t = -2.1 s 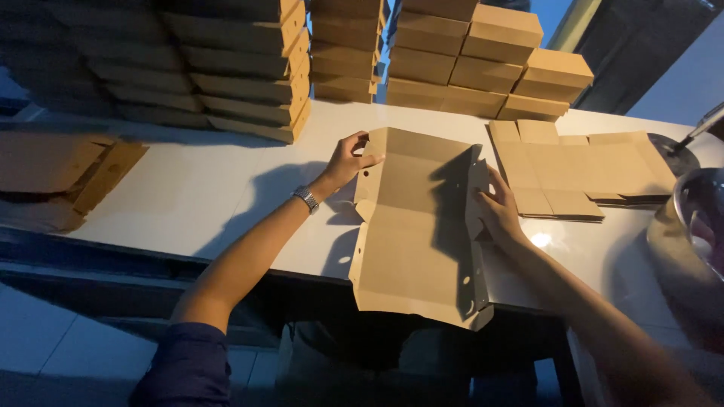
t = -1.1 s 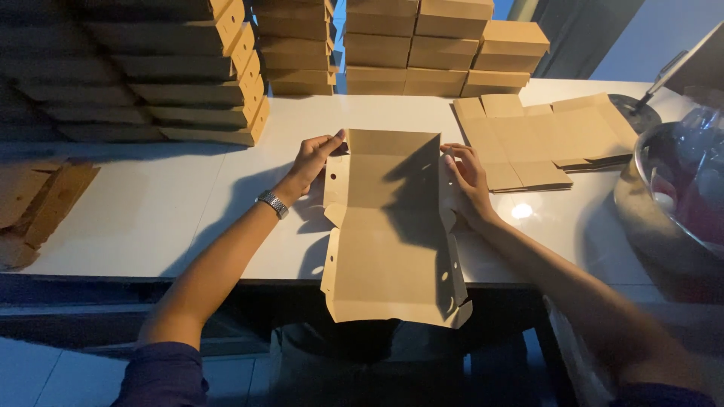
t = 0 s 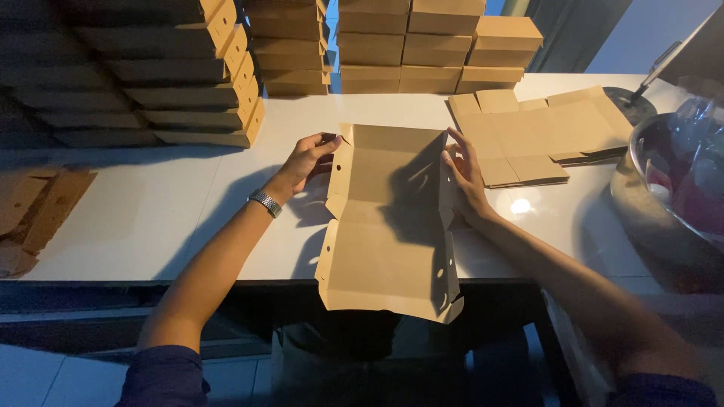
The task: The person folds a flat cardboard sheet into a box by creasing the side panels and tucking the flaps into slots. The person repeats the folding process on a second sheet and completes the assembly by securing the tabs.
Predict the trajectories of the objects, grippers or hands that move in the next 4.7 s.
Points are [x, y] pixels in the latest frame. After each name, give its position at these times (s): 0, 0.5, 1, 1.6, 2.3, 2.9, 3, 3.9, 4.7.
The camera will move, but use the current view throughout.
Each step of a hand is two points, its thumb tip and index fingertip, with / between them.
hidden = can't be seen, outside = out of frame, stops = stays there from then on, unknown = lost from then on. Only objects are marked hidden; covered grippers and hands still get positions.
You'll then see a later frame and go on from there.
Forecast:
brown cardboard clamshell box blank: [390, 216] [390, 215] [390, 214] [388, 213] [389, 209] [378, 191] [380, 192] [384, 209] [387, 215]
left hand: [344, 136]/[342, 145] [346, 138]/[346, 149] [332, 123]/[344, 134] [346, 142]/[343, 135] [338, 138]/[337, 136] [319, 131]/[321, 129] [325, 134]/[326, 129] [330, 159]/[334, 148] [341, 142]/[342, 135]
right hand: [444, 155]/[448, 129] [445, 157]/[449, 130] [444, 154]/[446, 132] [445, 157]/[447, 153] [463, 143]/[453, 154] [431, 164]/[433, 152] [434, 164]/[436, 150] [444, 158]/[457, 141] [445, 154]/[443, 136]

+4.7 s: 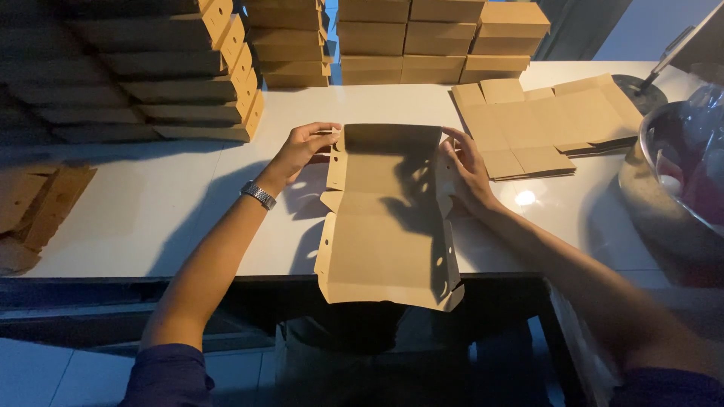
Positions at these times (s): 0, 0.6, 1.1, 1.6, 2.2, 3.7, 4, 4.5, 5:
brown cardboard clamshell box blank: [387, 209] [388, 212] [379, 208] [355, 169] [353, 200] [350, 200] stops
left hand: [340, 135]/[341, 128] [343, 148]/[348, 138] [354, 134]/[353, 117] [453, 148]/[438, 159] [447, 151]/[437, 152] [439, 148]/[434, 151] stops
right hand: [446, 146]/[444, 128] [449, 147]/[455, 137] [445, 150]/[452, 136] [447, 155]/[448, 137] [437, 157]/[441, 133] [443, 154]/[449, 138] stops

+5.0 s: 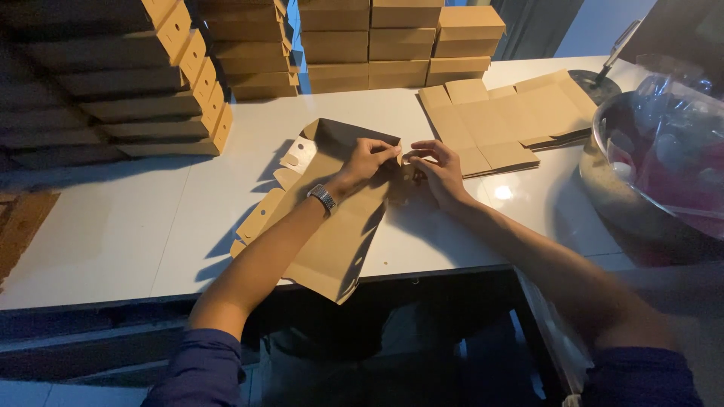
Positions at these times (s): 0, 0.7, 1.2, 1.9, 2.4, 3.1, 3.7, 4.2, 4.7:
brown cardboard clamshell box blank: [320, 208] [321, 209] [323, 208] [324, 210] [324, 208] [327, 209] [327, 208] [334, 204] [361, 160]
left hand: [403, 151]/[401, 151] [404, 151]/[402, 153] [403, 155]/[403, 155] [408, 157]/[404, 153] [404, 157]/[403, 154] [410, 161]/[412, 159] [417, 160]/[411, 158] [416, 179]/[425, 171] [388, 230]/[389, 216]
right hand: [409, 156]/[413, 142] [412, 156]/[417, 144] [413, 157]/[418, 146] [412, 157]/[416, 147] [414, 152]/[418, 142] [413, 154]/[416, 144] [414, 149]/[415, 145] [434, 138]/[427, 139] [461, 131]/[437, 138]

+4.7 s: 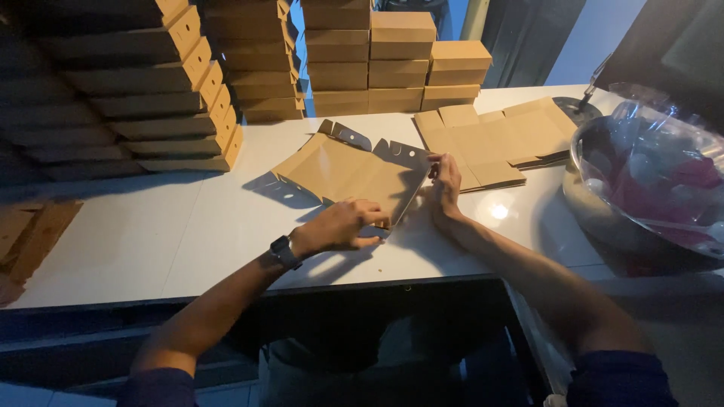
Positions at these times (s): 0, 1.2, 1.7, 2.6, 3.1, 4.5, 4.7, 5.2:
brown cardboard clamshell box blank: [356, 177] [340, 166] stops
left hand: [379, 242]/[381, 228] [378, 221]/[364, 202] [363, 184]/[348, 195] [361, 201]/[355, 203] [365, 198]/[359, 201] [361, 202]/[365, 195] [357, 208]/[366, 195] [361, 211]/[368, 200]
right hand: [447, 153]/[426, 159] [421, 158]/[403, 182] [379, 190]/[385, 212] [368, 197]/[372, 207] [368, 201]/[372, 208] [370, 202]/[369, 206] [369, 207]/[370, 208] [372, 210]/[374, 210]

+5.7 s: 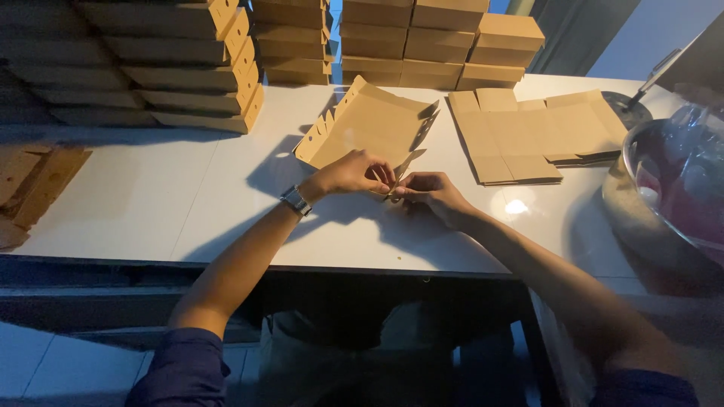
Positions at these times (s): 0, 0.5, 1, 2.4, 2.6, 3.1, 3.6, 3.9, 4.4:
brown cardboard clamshell box blank: [368, 137] [370, 138] [367, 145] [380, 166] [381, 166] [383, 165] [383, 167] [388, 168] [386, 173]
left hand: [390, 193]/[394, 183] [393, 190]/[394, 185] [385, 206]/[377, 205] [343, 160]/[338, 160] [340, 160]/[334, 158] [345, 168]/[338, 148] [349, 166]/[339, 129] [346, 165]/[336, 131] [338, 157]/[343, 131]
right hand: [392, 192]/[396, 193] [394, 188]/[398, 194] [409, 163]/[404, 198] [429, 163]/[424, 161] [427, 162]/[422, 162] [420, 169]/[419, 166] [420, 175]/[420, 166] [429, 169]/[432, 161] [427, 170]/[440, 140]

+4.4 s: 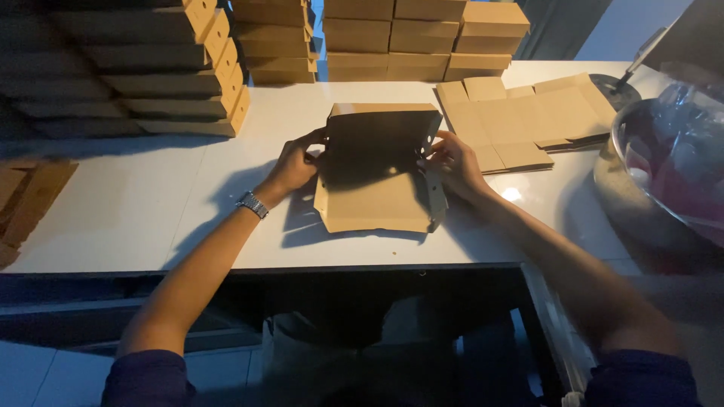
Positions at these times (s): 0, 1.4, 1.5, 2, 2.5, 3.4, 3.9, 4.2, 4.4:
brown cardboard clamshell box blank: [379, 168] [368, 149] [368, 152] [369, 147] [366, 146] [359, 148] [360, 151] stops
left hand: [330, 155]/[333, 128] [401, 164]/[409, 173] [400, 168]/[413, 172] [425, 164]/[411, 143] [419, 164]/[412, 159] [409, 175]/[395, 153] [416, 174]/[412, 151] [397, 175]/[396, 170] [409, 167]/[403, 165]
right hand: [420, 163]/[431, 133] [418, 164]/[422, 135] [418, 162]/[422, 136] [427, 149]/[427, 149] [432, 144]/[429, 147] [419, 162]/[417, 163] [417, 166]/[417, 163] [418, 167]/[422, 162] [420, 167]/[424, 165]

